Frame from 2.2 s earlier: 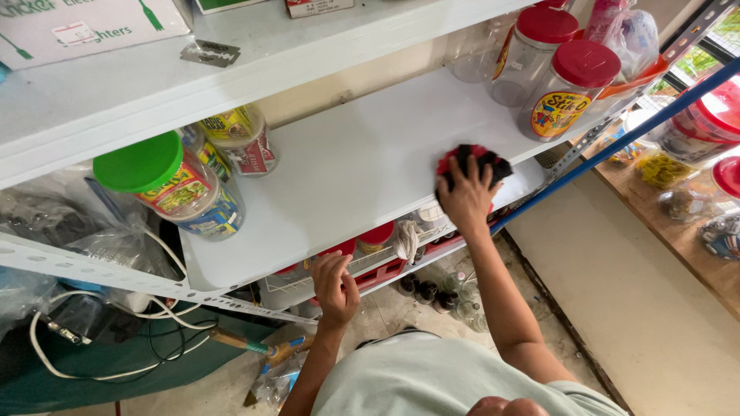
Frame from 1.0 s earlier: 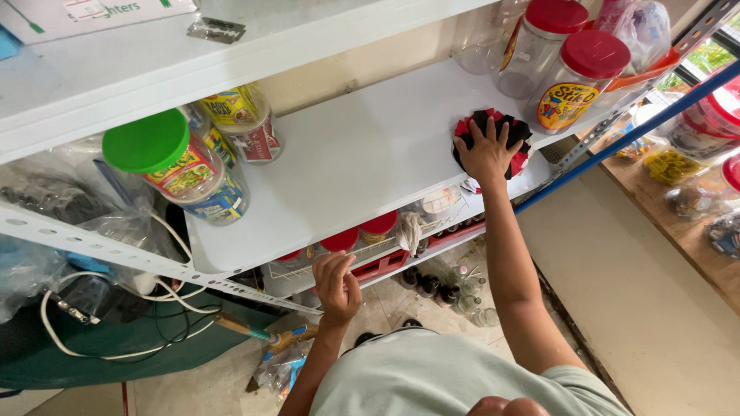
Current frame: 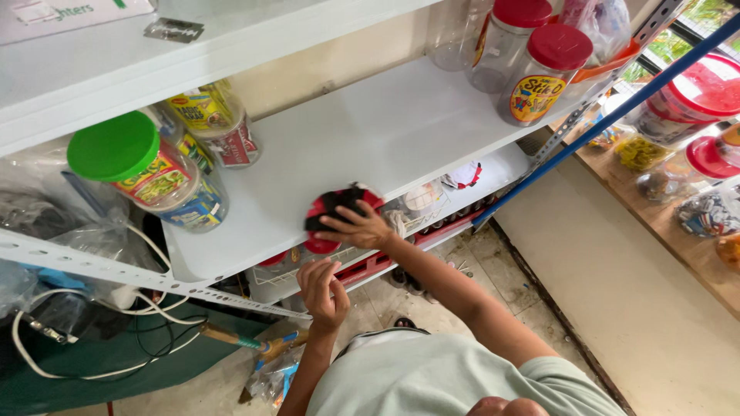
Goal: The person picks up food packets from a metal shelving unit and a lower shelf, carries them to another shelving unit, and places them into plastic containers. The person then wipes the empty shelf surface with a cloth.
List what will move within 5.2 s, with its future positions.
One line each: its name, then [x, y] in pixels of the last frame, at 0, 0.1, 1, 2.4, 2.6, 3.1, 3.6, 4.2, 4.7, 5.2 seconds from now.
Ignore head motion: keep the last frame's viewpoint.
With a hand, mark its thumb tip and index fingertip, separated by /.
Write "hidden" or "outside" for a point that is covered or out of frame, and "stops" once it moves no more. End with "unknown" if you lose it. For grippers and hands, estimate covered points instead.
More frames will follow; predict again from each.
red and black round cloth: [343, 214] [371, 202] [442, 192] [446, 218] [446, 218] [446, 218] hidden hidden hidden hidden
left hand: [332, 274]/[336, 262] [331, 275]/[335, 263] [355, 268]/[361, 254] [488, 332]/[496, 323] [516, 374]/[559, 375] outside outside outside unknown
right hand: [338, 230]/[317, 233] [363, 217]/[345, 219] [453, 204]/[434, 186] [553, 383]/[556, 376] outside outside outside outside unknown

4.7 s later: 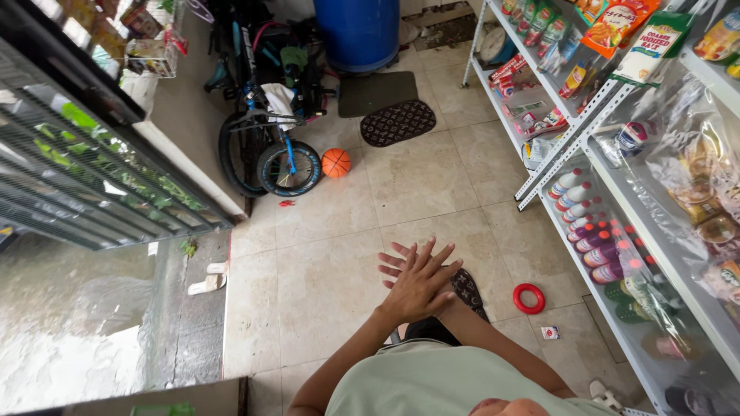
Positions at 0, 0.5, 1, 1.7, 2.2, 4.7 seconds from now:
left hand: [453, 295]/[461, 261] [417, 167]/[414, 142] [407, 111]/[407, 99] [438, 43]/[442, 32] [482, 18]/[488, 7] outside
right hand: [430, 246]/[392, 244] [440, 147]/[415, 148] [472, 75]/[461, 72] outside outside outside

